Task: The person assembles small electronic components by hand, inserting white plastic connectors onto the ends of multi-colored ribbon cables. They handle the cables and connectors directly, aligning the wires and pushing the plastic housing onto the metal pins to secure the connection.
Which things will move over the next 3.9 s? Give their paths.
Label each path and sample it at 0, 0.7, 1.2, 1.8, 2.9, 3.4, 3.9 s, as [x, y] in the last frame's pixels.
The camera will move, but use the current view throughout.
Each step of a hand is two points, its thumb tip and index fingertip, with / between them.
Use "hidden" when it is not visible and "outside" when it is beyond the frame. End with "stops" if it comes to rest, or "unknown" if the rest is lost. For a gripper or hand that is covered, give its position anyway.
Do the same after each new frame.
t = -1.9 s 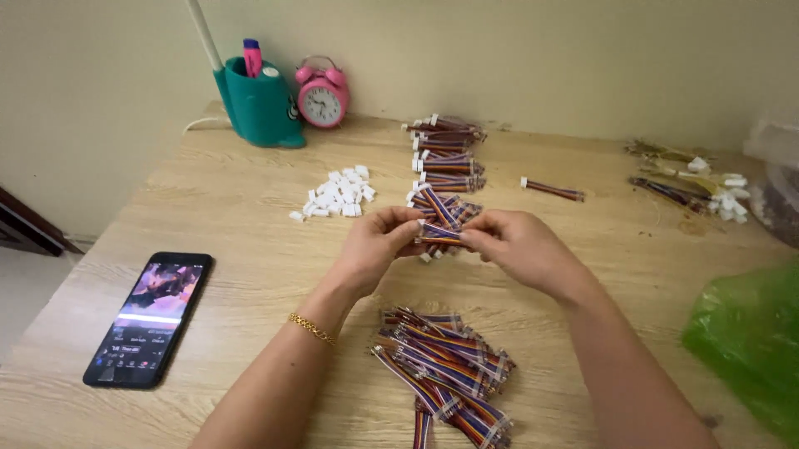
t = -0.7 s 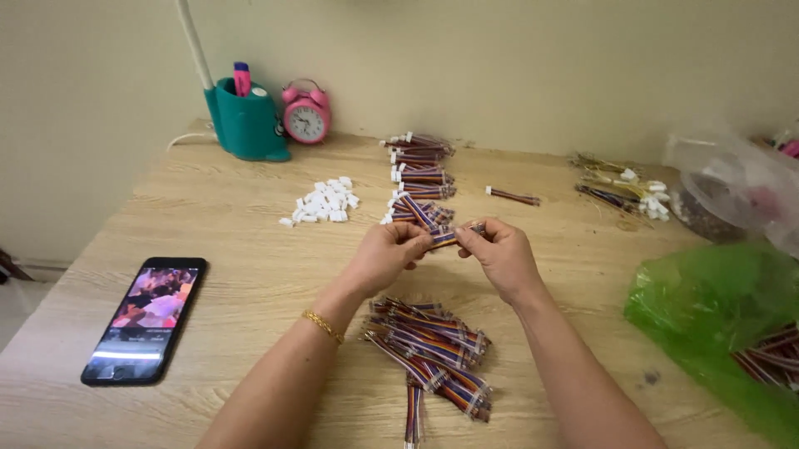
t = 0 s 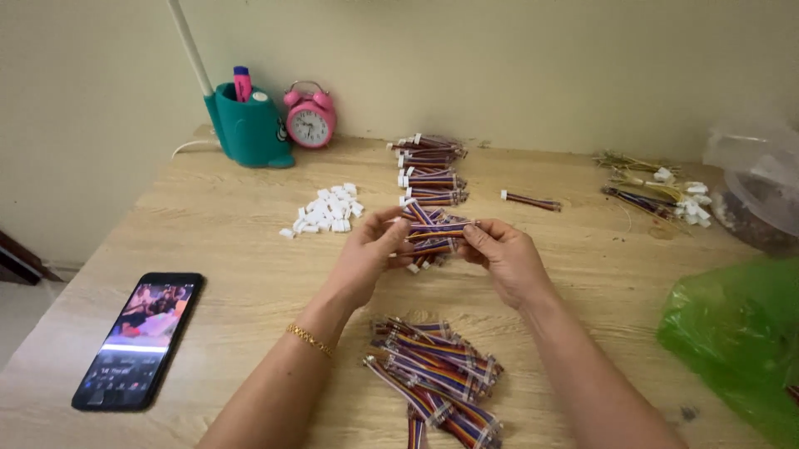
multi-colored ribbon cable with white connector: [438, 231] [422, 232] [422, 234] [431, 234] [440, 238] [445, 240] [448, 239]
left hand: [405, 221]/[400, 213] [434, 237]/[428, 247] [427, 235]/[424, 250] [429, 235]/[427, 247] [431, 237]/[430, 251] [430, 234]/[427, 250] [427, 230]/[425, 244]
right hand: [464, 227]/[464, 228] [443, 243]/[443, 242] [444, 242]/[440, 250] [445, 247]/[449, 252] stops

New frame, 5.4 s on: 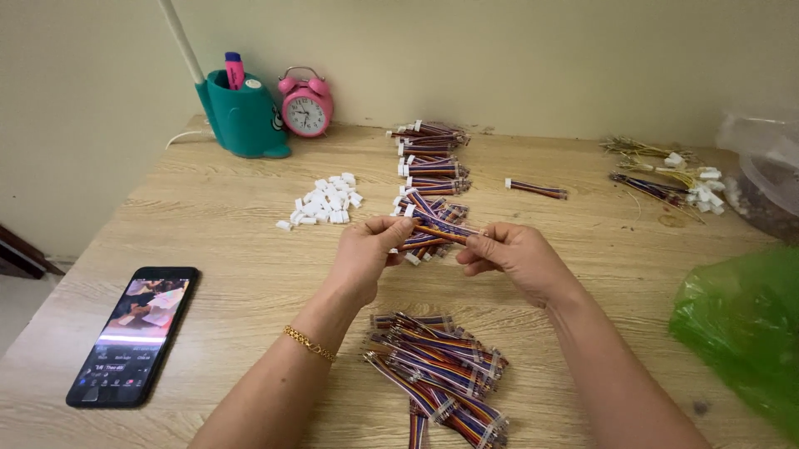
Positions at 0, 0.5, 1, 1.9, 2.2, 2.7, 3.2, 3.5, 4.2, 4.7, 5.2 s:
multi-colored ribbon cable with white connector: [443, 229] [445, 229] [444, 232] [449, 238] [439, 244] [437, 243] [447, 250] [451, 253] stops
left hand: [414, 220]/[413, 226] [419, 223]/[419, 229] [434, 237]/[434, 235] [451, 247]/[449, 247] [424, 223]/[428, 223] [421, 228]/[427, 227] [429, 245]/[437, 234] [432, 248]/[442, 237] [434, 249]/[443, 239] stops
right hand: [467, 238]/[469, 246] [470, 235]/[473, 244] [447, 247]/[442, 235] [447, 250]/[447, 259] [439, 256]/[443, 260] [435, 258]/[440, 268] [450, 261]/[456, 273] [458, 263]/[462, 273] [463, 263]/[459, 267] stops

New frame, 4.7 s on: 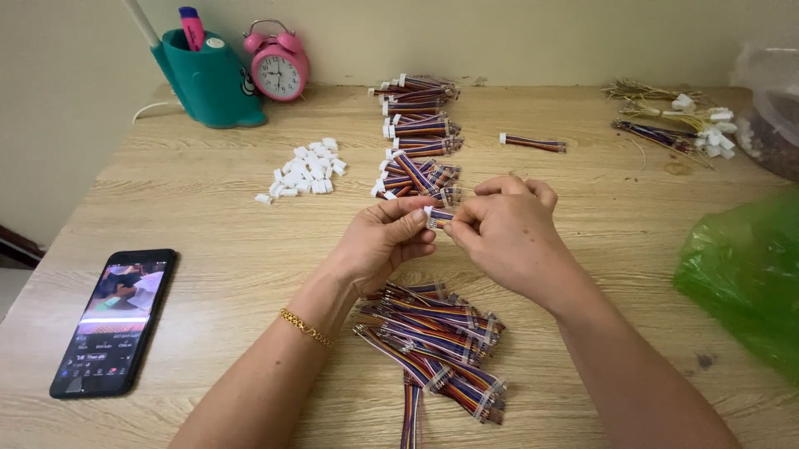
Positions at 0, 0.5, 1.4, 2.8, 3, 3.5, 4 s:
left hand: [425, 214]/[432, 203] [427, 216]/[435, 204] [424, 212]/[427, 204] [423, 207]/[427, 197] [430, 211]/[433, 191] stops

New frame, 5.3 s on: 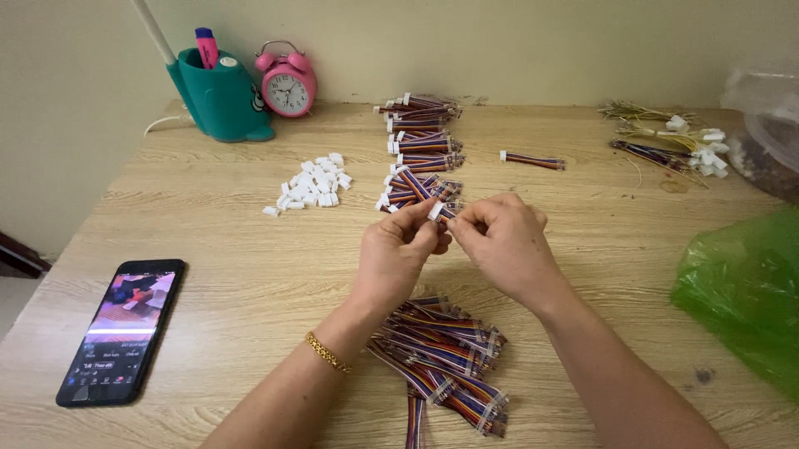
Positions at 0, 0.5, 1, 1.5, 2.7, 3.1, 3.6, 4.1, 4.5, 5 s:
left hand: [433, 226]/[434, 199] [433, 229]/[434, 201] [434, 226]/[435, 200] [427, 218]/[426, 203] [435, 226]/[434, 213] [432, 222]/[431, 209] [432, 223]/[431, 209] [430, 223]/[432, 216] [429, 224]/[429, 216] [428, 221]/[430, 210]

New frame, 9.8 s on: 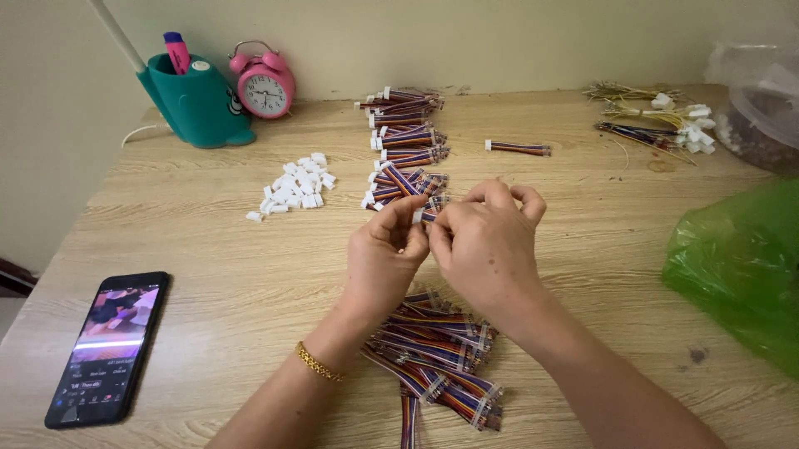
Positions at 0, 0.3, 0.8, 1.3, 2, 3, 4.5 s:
multi-colored ribbon cable with white connector: [428, 217] [428, 216] [435, 214] [434, 213] [431, 207] [417, 204] [433, 226]
left hand: [418, 232]/[423, 200] [419, 230]/[423, 197] [421, 224]/[422, 195] [423, 222]/[423, 194] [418, 215]/[421, 191] [407, 209]/[403, 187] [416, 225]/[418, 214]
right hand: [438, 225]/[440, 235] [437, 223]/[440, 234] [448, 218]/[450, 231] [449, 216]/[448, 229] [442, 217]/[442, 223] [422, 215]/[425, 211] [428, 238]/[435, 247]

